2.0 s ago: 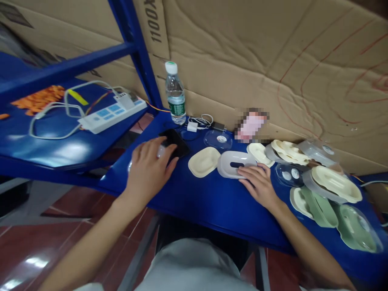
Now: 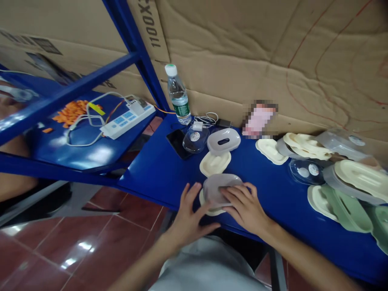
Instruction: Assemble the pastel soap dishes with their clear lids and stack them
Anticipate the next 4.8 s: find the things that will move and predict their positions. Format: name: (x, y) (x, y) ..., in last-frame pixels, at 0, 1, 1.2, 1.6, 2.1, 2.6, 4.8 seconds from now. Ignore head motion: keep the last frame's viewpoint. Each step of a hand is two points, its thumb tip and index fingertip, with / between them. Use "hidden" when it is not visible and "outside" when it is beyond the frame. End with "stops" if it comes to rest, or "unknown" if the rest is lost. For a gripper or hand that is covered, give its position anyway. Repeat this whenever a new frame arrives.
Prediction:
gray slotted soap dish: (221, 190) (218, 118) stops
cream soap dish base: (209, 208) (200, 152) (206, 134) (212, 154) stops
green slotted soap dish: (382, 226) (382, 226) (382, 226) (382, 226) (382, 226) outside (295, 215)
left hand: (215, 219)/(215, 199) (195, 169)/(198, 166) (198, 145)/(200, 144) (202, 164)/(209, 155) (210, 193)/(219, 188) (218, 201)/(226, 202) (232, 224)/(238, 204)
right hand: (224, 207)/(220, 192) (244, 177)/(238, 167) (242, 180)/(237, 172) (241, 181)/(236, 175) (256, 190)/(249, 179) (387, 230)/outside (277, 246)/(275, 231)

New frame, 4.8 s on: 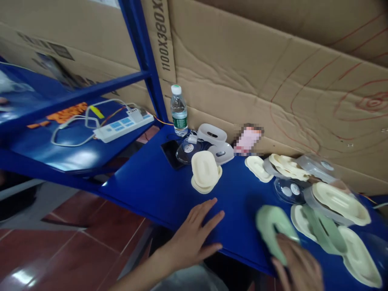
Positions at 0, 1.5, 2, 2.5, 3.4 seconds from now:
green slotted soap dish: (277, 231) hidden (175, 186) (176, 186) (170, 191)
pink slotted soap dish: hidden (361, 201) (351, 194) (322, 202) (216, 232)
clear lid with sticker: hidden hidden (357, 192) (358, 196) (359, 207)
right hand: (260, 267)/(258, 248) (352, 200)/(361, 200) (343, 190)/(355, 191) unknown

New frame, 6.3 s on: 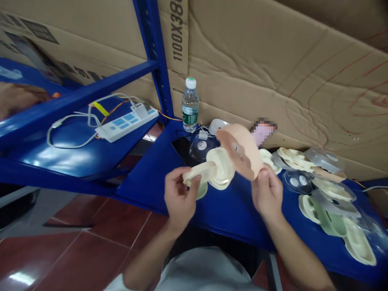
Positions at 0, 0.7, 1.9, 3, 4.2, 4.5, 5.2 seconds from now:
gray slotted soap dish: (236, 149) (236, 149) (236, 149) (233, 149) (256, 188) (253, 192) (245, 205)
green slotted soap dish: (201, 189) (201, 189) (190, 188) (179, 186) stops
pink slotted soap dish: (240, 150) (255, 162) stops
cream soap dish base: (270, 161) (270, 161) (269, 170) (260, 192) (260, 192) hidden hidden
left hand: (199, 179)/(189, 171) (204, 192)/(215, 188) (195, 188)/(199, 185) (249, 236)/(259, 237) (242, 220)/(248, 214) (241, 216)/(250, 209) (206, 218)/(216, 217)
right hand: (256, 171)/(245, 161) (235, 153)/(230, 142) (258, 179)/(257, 169) (240, 157)/(234, 151) (255, 203)/(252, 191) (254, 209)/(249, 199) (250, 224)/(245, 218)

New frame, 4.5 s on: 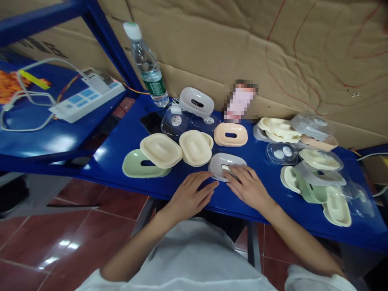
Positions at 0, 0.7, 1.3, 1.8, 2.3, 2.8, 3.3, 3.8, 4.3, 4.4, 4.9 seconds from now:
gray slotted soap dish: (227, 167) (215, 179) (211, 187) (209, 186) (207, 186) (208, 185) (209, 182) (215, 184) (216, 184) (216, 185) (220, 186)
clear lid with sticker: (175, 123) (175, 123) (175, 123) (173, 124) (179, 125) (254, 173) (250, 187) (251, 181) (218, 184) (218, 184) (221, 185)
left hand: (210, 190)/(219, 183) (167, 193)/(175, 192) (205, 201)/(204, 199) (203, 202)/(204, 197) (203, 202)/(204, 197) (201, 199)/(203, 191) (199, 197)/(202, 190) (202, 199)/(206, 184) (204, 200)/(210, 184) (205, 201)/(210, 184) (196, 197)/(204, 186)
right hand: (228, 182)/(223, 174) (221, 197)/(215, 192) (241, 182)/(240, 190) (170, 121)/(157, 119) (173, 120)/(170, 115) (262, 186)/(266, 189) (265, 215)/(268, 222) (249, 195)/(259, 175) (220, 201)/(223, 180) (219, 201)/(222, 180) (225, 202)/(225, 182)

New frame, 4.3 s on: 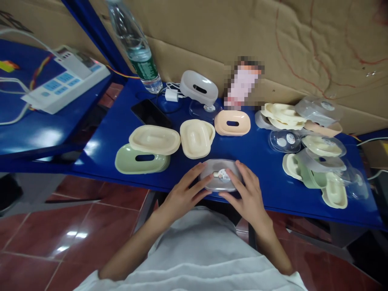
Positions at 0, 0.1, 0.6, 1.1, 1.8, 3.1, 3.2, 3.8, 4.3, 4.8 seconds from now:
gray slotted soap dish: (219, 175) (219, 176) (223, 177) (272, 174) (275, 170) stops
clear lid with sticker: (221, 175) (221, 175) (224, 176) (275, 174) (278, 170) stops
cream soap dish base: (195, 138) (195, 138) (195, 138) (195, 138) (201, 153) (216, 179) (214, 181) hidden hidden hidden
pink slotted soap dish: (232, 123) (232, 123) (232, 123) (232, 123) (232, 123) (225, 162) (223, 164) (221, 173) (218, 175) (224, 179)
left hand: (208, 192)/(214, 176) (208, 192)/(213, 175) (200, 189)/(207, 178) (146, 174)/(146, 164) (177, 179)/(185, 172) (211, 182)/(206, 158) (209, 185)/(209, 164) (211, 187)/(211, 178) (204, 184)/(208, 171) (213, 117)/(192, 101)
right hand: (223, 191)/(226, 170) (222, 192)/(225, 171) (228, 192)/(229, 173) (267, 186)/(289, 175) (211, 177)/(196, 170) (234, 177)/(222, 169) (229, 181)/(216, 174) (231, 192)/(218, 183) (221, 198)/(214, 184) (232, 196)/(225, 188)

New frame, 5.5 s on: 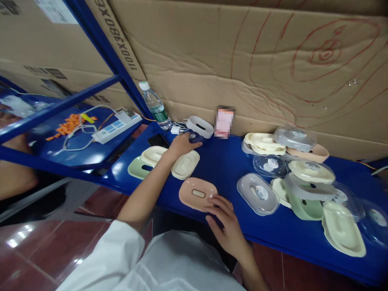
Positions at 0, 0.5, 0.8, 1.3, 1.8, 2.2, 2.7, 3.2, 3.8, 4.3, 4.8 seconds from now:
gray slotted soap dish: (258, 194) (258, 194) (258, 194) (258, 194) (258, 194) (258, 194) (255, 194) (234, 189) (233, 187) (228, 181) (180, 125)
clear lid with sticker: (259, 193) (259, 193) (259, 193) (259, 193) (259, 193) (259, 193) (257, 193) (236, 188) (235, 185) (230, 180) (180, 122)
clear lid with sticker: (192, 137) (176, 129) (198, 168) (199, 189) (200, 191) (200, 192) (192, 199) (186, 193) (159, 135) (161, 138) (160, 140)
pink slotted soap dish: (198, 194) (196, 192) (193, 189) (188, 189) (195, 191) (196, 192) (188, 199) (181, 193) (158, 138) (160, 139) (157, 141)
left hand: (201, 144)/(191, 135) (174, 131)/(172, 125) (180, 187)/(190, 169) (181, 207)/(188, 191) (184, 204)/(192, 192) (187, 204)/(195, 190) (178, 212)/(183, 200) (172, 205)/(176, 193) (153, 143)/(154, 132) (153, 146)/(156, 134) (151, 144)/(156, 136)
right hand: (209, 218)/(203, 208) (211, 216)/(204, 210) (213, 214)/(224, 189) (199, 208)/(205, 192) (202, 210)/(201, 197) (204, 212)/(204, 197) (249, 210)/(262, 193) (227, 202)/(236, 187) (225, 197)/(236, 184) (222, 190)/(229, 176) (175, 132)/(176, 119)

